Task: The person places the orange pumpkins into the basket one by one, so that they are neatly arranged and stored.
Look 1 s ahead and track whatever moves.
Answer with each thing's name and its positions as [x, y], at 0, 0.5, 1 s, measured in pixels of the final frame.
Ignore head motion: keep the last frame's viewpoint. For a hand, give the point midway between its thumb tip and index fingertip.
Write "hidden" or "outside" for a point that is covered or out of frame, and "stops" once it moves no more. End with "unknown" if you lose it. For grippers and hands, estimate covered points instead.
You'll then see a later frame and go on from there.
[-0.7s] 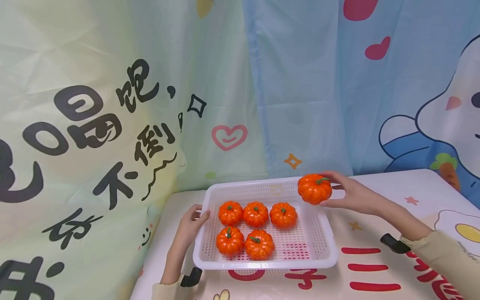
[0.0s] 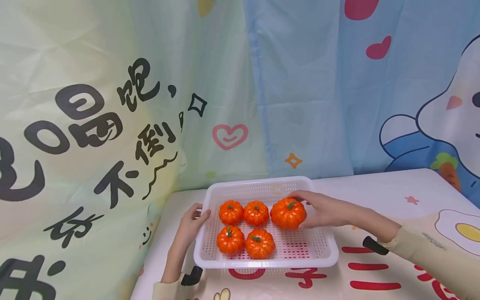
small orange pumpkin: [289, 214] [284, 234] [286, 237]
right hand: [296, 213] [288, 230] [291, 234]

